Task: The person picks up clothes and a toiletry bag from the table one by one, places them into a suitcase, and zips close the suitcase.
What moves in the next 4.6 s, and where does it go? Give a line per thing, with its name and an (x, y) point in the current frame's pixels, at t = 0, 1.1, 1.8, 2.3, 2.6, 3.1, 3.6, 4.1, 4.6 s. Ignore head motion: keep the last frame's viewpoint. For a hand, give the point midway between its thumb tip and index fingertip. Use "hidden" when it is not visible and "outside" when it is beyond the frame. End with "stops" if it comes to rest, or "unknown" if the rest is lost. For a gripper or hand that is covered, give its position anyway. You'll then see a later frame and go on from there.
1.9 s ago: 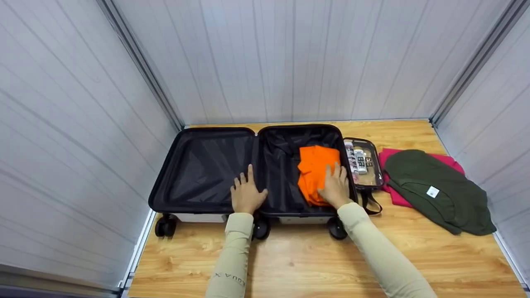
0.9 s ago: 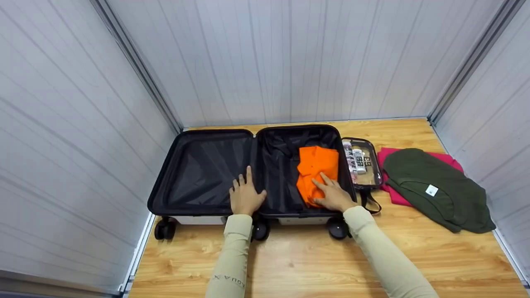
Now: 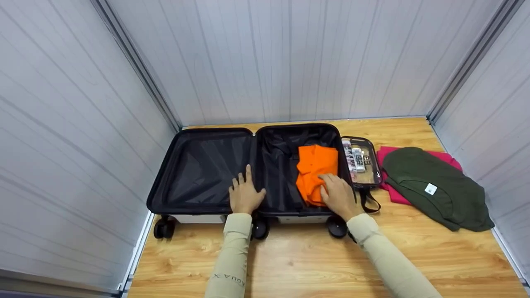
right hand: (317, 180) (343, 181) (349, 181) (377, 179) (389, 182) (386, 186) (386, 185) (392, 185) (393, 185)

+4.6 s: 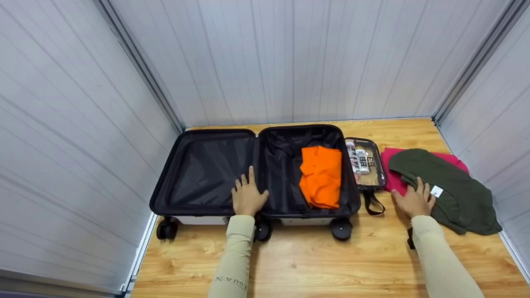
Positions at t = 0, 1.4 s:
dark green shirt: (445, 190) (460, 189)
right hand: (398, 187) (432, 173)

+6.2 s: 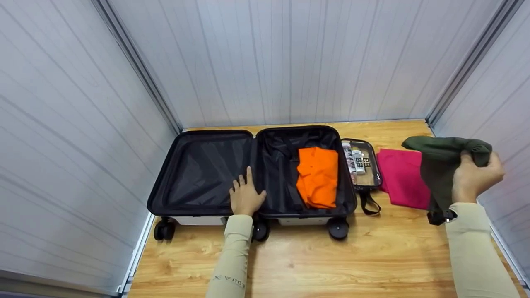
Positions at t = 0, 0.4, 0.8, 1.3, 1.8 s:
dark green shirt: (443, 167) (437, 165) (429, 162) (419, 157) hidden
right hand: (466, 145) (457, 141) (451, 139) (441, 135) unknown

